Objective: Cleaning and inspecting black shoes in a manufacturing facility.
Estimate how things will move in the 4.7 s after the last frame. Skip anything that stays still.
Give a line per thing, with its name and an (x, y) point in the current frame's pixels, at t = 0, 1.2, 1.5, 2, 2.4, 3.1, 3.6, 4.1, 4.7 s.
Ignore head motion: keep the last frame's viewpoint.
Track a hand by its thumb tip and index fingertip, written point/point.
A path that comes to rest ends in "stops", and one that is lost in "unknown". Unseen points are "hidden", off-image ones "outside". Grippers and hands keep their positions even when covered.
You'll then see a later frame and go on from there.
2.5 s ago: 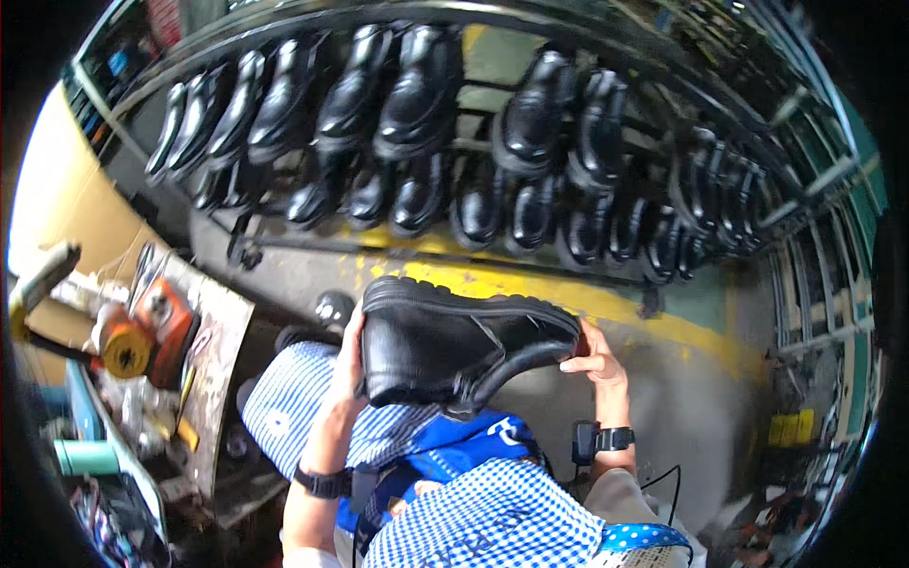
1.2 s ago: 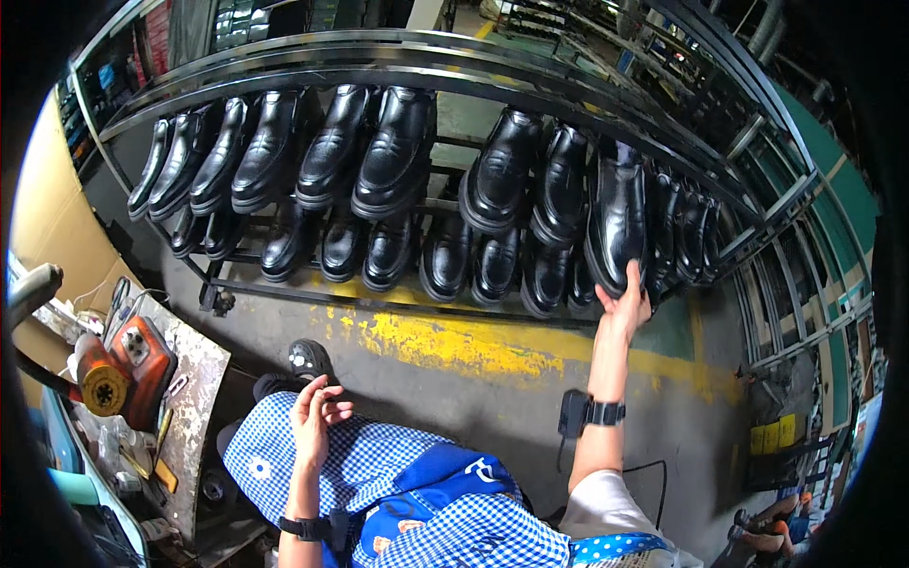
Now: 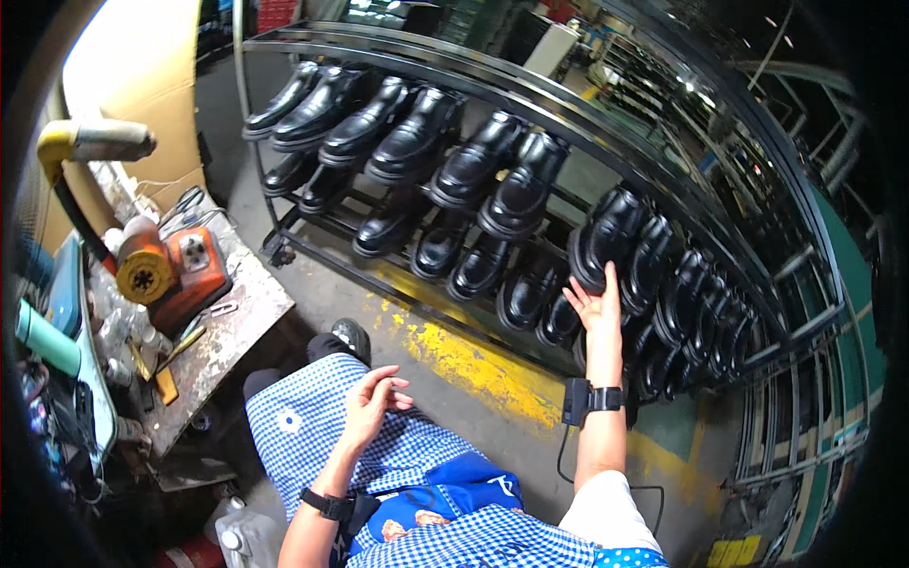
wooden-handled brush: hidden (139, 364) (137, 369) (385, 276) (630, 340) (604, 303) (629, 329) (616, 312) (728, 298)
wheeled metal shoe rack: (533, 213) (533, 213) (533, 213) (533, 213) (533, 213) (533, 213) (533, 213) (533, 213) (559, 188)
left hand: (387, 381)/(396, 369) (314, 400)/(313, 395) (326, 420)/(325, 423) (233, 448)/(245, 447) (190, 398)/(198, 407) (377, 332)/(380, 338) (332, 335)/(335, 340) (352, 273)/(348, 285) (347, 101)/(352, 123)
right hand: (610, 265)/(590, 268) (165, 381)/(171, 381) (147, 389)/(153, 399) (412, 308)/(408, 316) (620, 375)/(604, 379) (610, 332)/(604, 345) (630, 365)/(632, 359) (619, 349)/(619, 348) (690, 292)/(684, 296)

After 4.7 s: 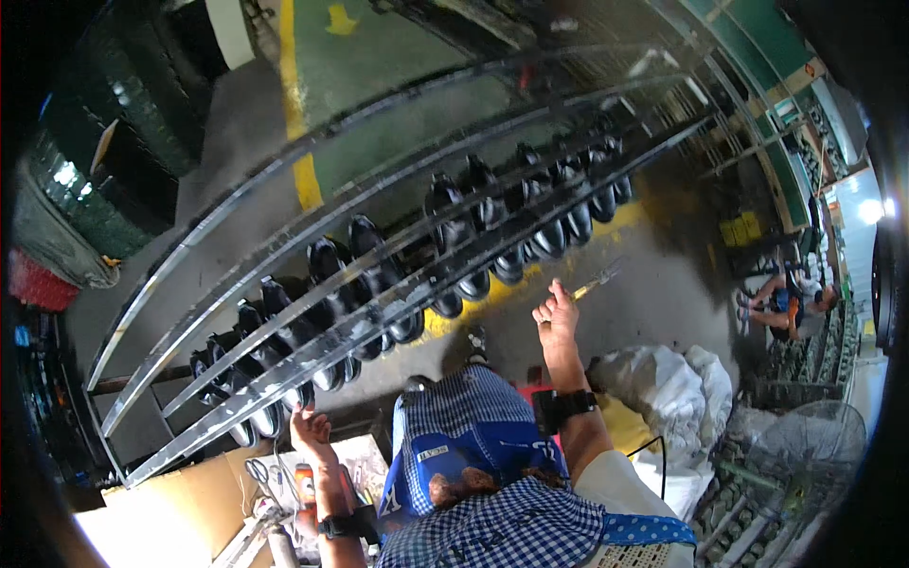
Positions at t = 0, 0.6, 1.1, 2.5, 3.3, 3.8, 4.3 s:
wooden-handled brush: (587, 287) (556, 225) hidden hidden hidden hidden hidden
wheeled metal shoe rack: (405, 256) (405, 222) (442, 266) (634, 206) (706, 211) (740, 238) (764, 254)
left hand: (291, 415)/(299, 404) (289, 364)/(299, 356) (279, 319)/(291, 312) (543, 242)/(539, 247) (644, 186)/(643, 190) (692, 214)/(684, 216) (740, 240)/(730, 244)
right hand: (556, 286)/(553, 291) (535, 225)/(532, 240) (563, 307)/(555, 315) (711, 246)/(707, 249) (739, 251)/(733, 252) (756, 277)/(753, 276) (782, 304)/(777, 303)

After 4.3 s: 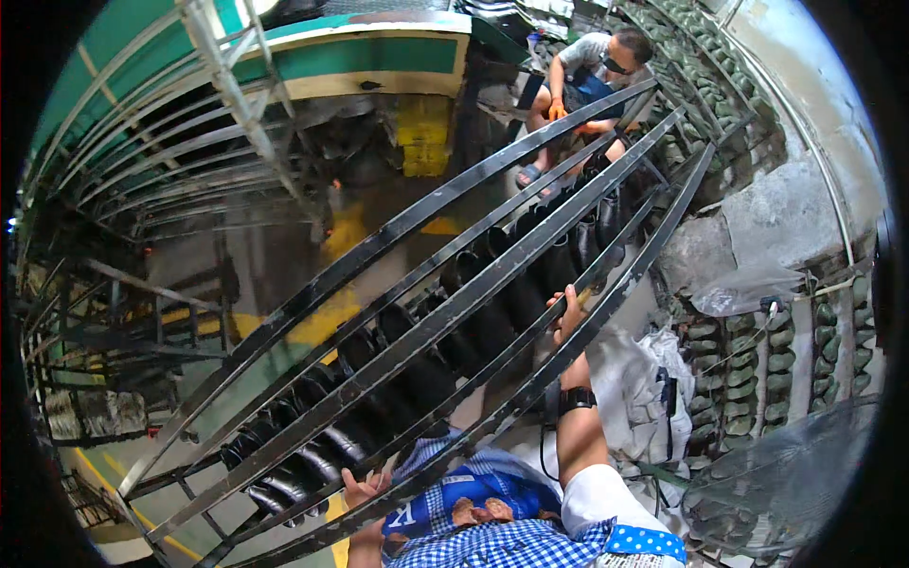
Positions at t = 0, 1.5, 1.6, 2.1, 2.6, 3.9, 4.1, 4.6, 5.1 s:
wooden-handled brush: hidden (716, 245) (715, 247) (708, 242) (652, 298) (504, 347) (501, 347) (481, 347) (440, 370)
wheeled metal shoe rack: (440, 319) (524, 266) (524, 245) (529, 202) (518, 159) stops
left hand: (359, 478)/(367, 465) (537, 293)/(548, 309) (556, 267)/(558, 283) (560, 201)/(564, 222) (531, 187)/(534, 201) (398, 481)/(397, 477) (405, 482)/(404, 479) (430, 496)/(429, 492) (443, 493)/(444, 485)
right hand: (576, 288)/(566, 294) (706, 246)/(695, 249) (707, 240)/(696, 242) (694, 241)/(681, 246) (644, 306)/(633, 317) (524, 361)/(530, 367) (526, 357)/(528, 370) (504, 345)/(515, 354) (458, 369)/(465, 374)

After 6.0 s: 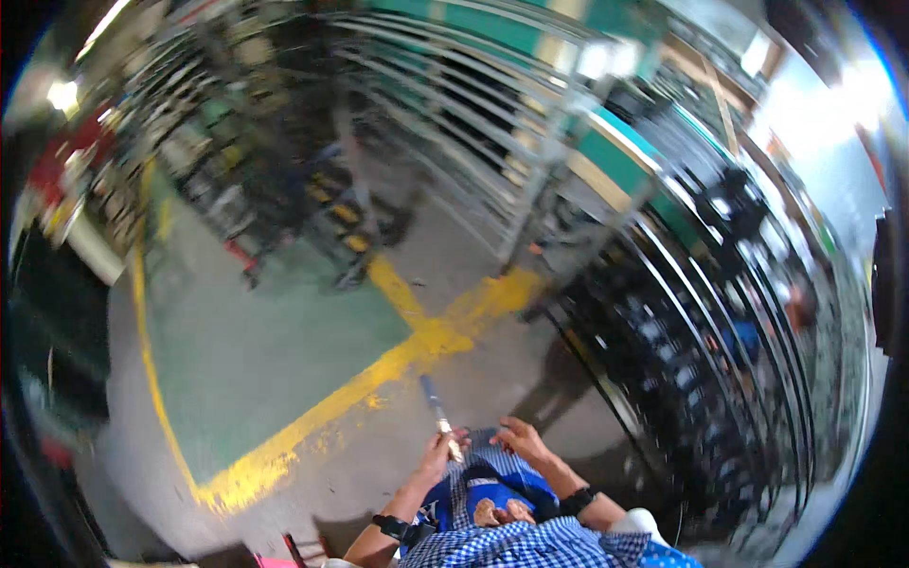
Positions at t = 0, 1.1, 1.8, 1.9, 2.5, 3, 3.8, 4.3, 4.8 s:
wooden-handled brush: (440, 416) (630, 381) hidden hidden hidden (598, 413) (357, 501) (278, 537) (265, 564)
pair of black leather boots: (773, 359) (773, 359) (781, 321) (781, 322) (758, 316) (660, 343) (321, 487) (245, 525) (220, 524)
black leather ankle boot: (778, 388) (778, 388) (769, 341) (768, 343) (749, 353) (690, 374) (428, 410) (245, 405) (154, 384)
black leather ankle boot: (677, 367) (677, 367) (694, 367) (693, 367) (691, 371) (634, 381) (443, 392) (295, 386) (199, 410)
left hand: (452, 434)/(461, 432) (628, 360)/(621, 358) (673, 343)/(686, 324) (674, 342)/(686, 324) (679, 345)/(673, 337) (598, 390)/(587, 390) (339, 507)/(346, 513) (277, 554)/(283, 553) (256, 562)/(260, 559)
right hand: (501, 433)/(500, 420) (697, 403)/(713, 401) (697, 375)/(713, 366) (696, 375)/(711, 367) (695, 373)/(703, 373) (692, 383)/(697, 387) (458, 376)/(473, 378) (282, 357)/(293, 357) (179, 395)/(193, 387)

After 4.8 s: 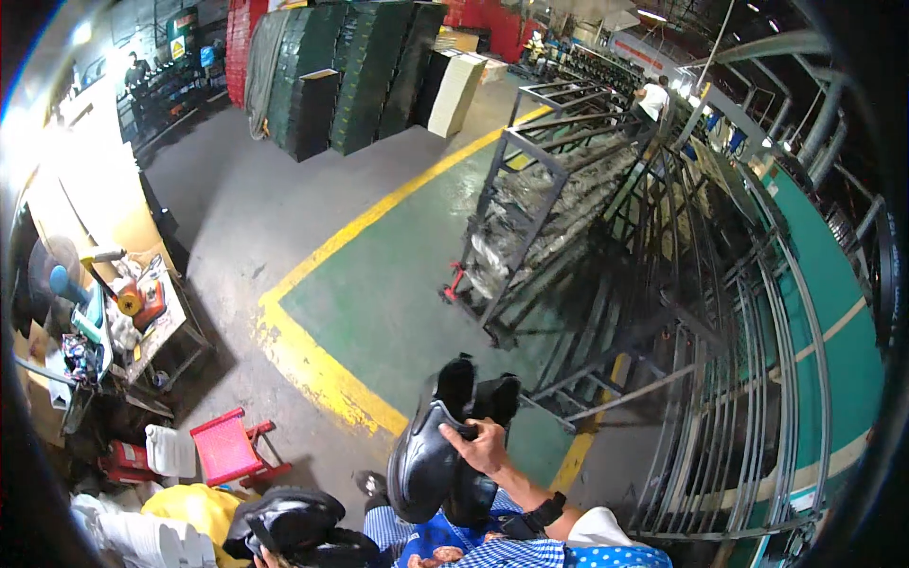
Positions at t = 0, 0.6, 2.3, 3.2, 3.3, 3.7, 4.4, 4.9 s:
wooden-handled brush: (264, 538) (227, 519) (288, 492) (230, 438) (222, 427) (212, 403) (214, 396) (218, 389)
pair of black leather boots: (305, 532) (239, 512) (275, 492) (221, 422) (215, 411) (205, 395) (207, 387) (209, 387)
black leather ankle boot: (480, 447) (322, 362) (226, 457) (178, 343) (173, 322) (161, 270) (143, 246) (161, 268)
black leather ankle boot: (429, 443) (298, 360) (234, 477) stops
left hand: (258, 530)/(261, 524) (223, 529)/(234, 533) (288, 508)/(298, 512) (226, 447)/(229, 445) (218, 436)/(222, 434) (207, 413)/(211, 413) (208, 406)/(212, 407) (212, 402)/(217, 401)
right hand: (445, 429)/(464, 439) (303, 325)/(315, 334) (226, 433)/(223, 409) (185, 321)/(193, 307) (182, 300)/(191, 287) (172, 251)/(183, 241) (155, 228)/(166, 218) (180, 237)/(185, 243)

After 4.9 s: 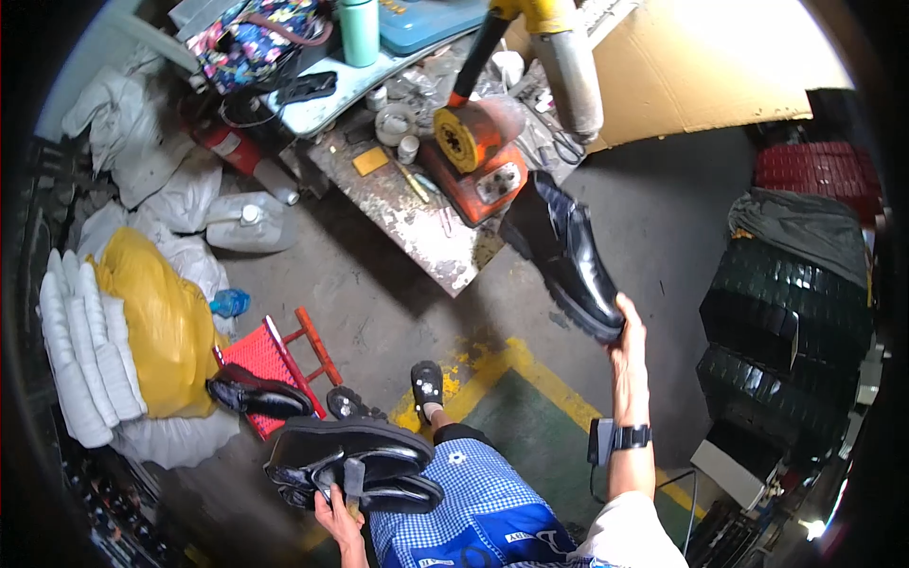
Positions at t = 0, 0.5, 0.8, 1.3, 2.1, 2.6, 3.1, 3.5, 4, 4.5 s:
wooden-handled brush: (354, 486) (356, 500) (348, 506) (326, 516) (330, 508) (324, 505) (341, 506) (338, 506) (337, 505) (334, 491)
pair of black leather boots: (352, 466) (346, 483) (332, 492) (313, 503) (319, 494) (317, 492) (330, 490) (329, 493) (330, 492) (341, 476)
black leather ankle boot: (564, 258) (374, 343) (289, 362) (259, 355) stops
black leather ankle boot: (260, 393) (260, 393) (260, 393) (260, 393) (255, 392) (260, 415) (264, 416) (255, 412) (303, 424) (500, 338)
left hand: (332, 486)/(335, 496) (338, 504)/(344, 511) (332, 511)/(338, 516) (313, 521)/(319, 524) (317, 513)/(324, 519) (313, 511)/(318, 515) (327, 511)/(331, 512) (326, 513)/(331, 515) (325, 511)/(329, 513) (320, 495)/(326, 502)
right hand: (625, 293)/(613, 299) (456, 360)/(447, 367) (358, 360)/(358, 364) (317, 351)/(344, 343) (296, 411)/(314, 385) (315, 426)/(326, 415) (318, 425)/(330, 412) (303, 422)/(317, 408) (379, 436)/(384, 400) (573, 354)/(564, 364)

